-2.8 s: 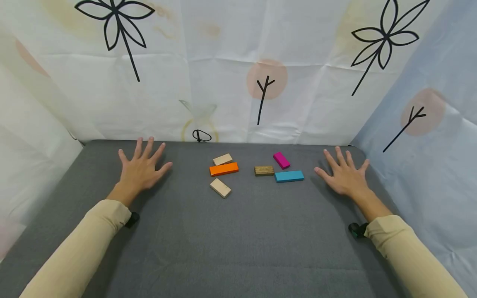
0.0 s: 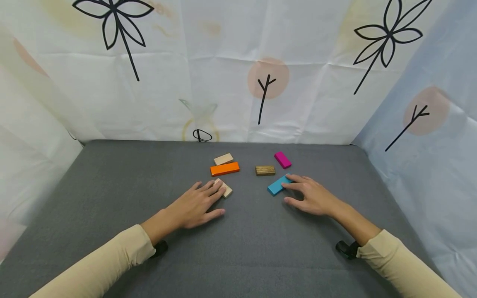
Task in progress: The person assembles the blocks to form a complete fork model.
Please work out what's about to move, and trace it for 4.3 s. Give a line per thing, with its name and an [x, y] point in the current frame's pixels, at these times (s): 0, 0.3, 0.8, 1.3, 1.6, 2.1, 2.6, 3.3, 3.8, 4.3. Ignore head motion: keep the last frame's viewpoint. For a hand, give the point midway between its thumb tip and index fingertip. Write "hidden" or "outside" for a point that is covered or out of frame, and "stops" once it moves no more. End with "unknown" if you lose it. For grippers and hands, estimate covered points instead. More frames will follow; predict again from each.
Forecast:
light wooden block: [224, 189] [224, 189] [236, 200] [245, 212] [250, 219] [254, 224] [258, 229] [260, 229] stops
blue block: [281, 185] [277, 188] [274, 192] [272, 192] [270, 193] [266, 195] [266, 196] [261, 199] [260, 201] [259, 204]
right hand: [283, 193] [281, 195] [277, 199] [273, 201] [270, 202] [266, 204] [268, 203] [262, 209] [261, 213] [260, 217]

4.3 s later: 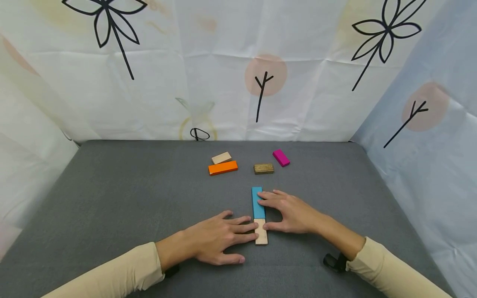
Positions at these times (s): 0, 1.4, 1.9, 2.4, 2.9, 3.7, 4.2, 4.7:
left hand: [252, 249] [250, 247] [251, 247] [244, 222] [217, 180] [217, 181] unknown

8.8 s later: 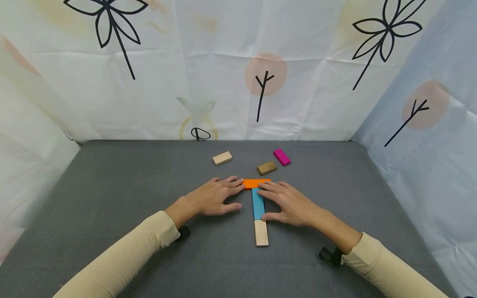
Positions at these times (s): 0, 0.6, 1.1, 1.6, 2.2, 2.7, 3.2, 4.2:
light wooden block: [222, 157] [222, 157] [222, 158] [222, 159] [227, 158] [228, 158] [230, 161] [237, 168]
left hand: [242, 197] [237, 185] [214, 166] [217, 171] [225, 173] [227, 167] [230, 171] [238, 180]

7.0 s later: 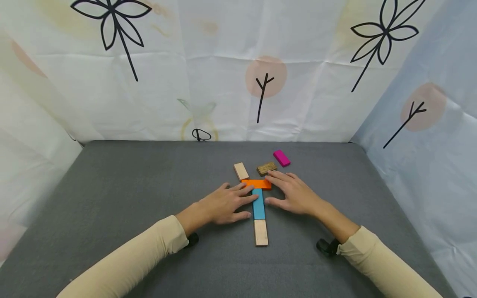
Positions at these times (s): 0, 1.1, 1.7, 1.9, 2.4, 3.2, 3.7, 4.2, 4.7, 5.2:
brown wooden block: [267, 168] [264, 169] [260, 171] [260, 171] [256, 171] stops
right hand: [265, 190] [261, 182] [260, 182] [259, 179] [256, 178] [255, 185] unknown

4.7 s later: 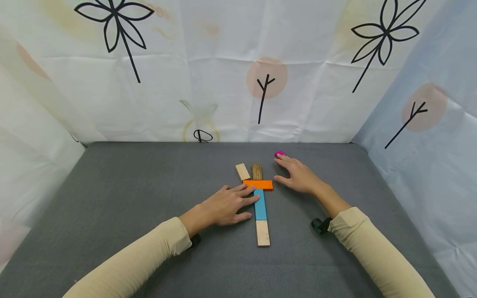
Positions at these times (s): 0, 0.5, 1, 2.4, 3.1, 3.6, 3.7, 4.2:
magenta block: [282, 158] [284, 160] [284, 162] [277, 166] [272, 171] stops
right hand: [274, 169] [284, 168] [283, 171] [277, 167] [272, 172] stops

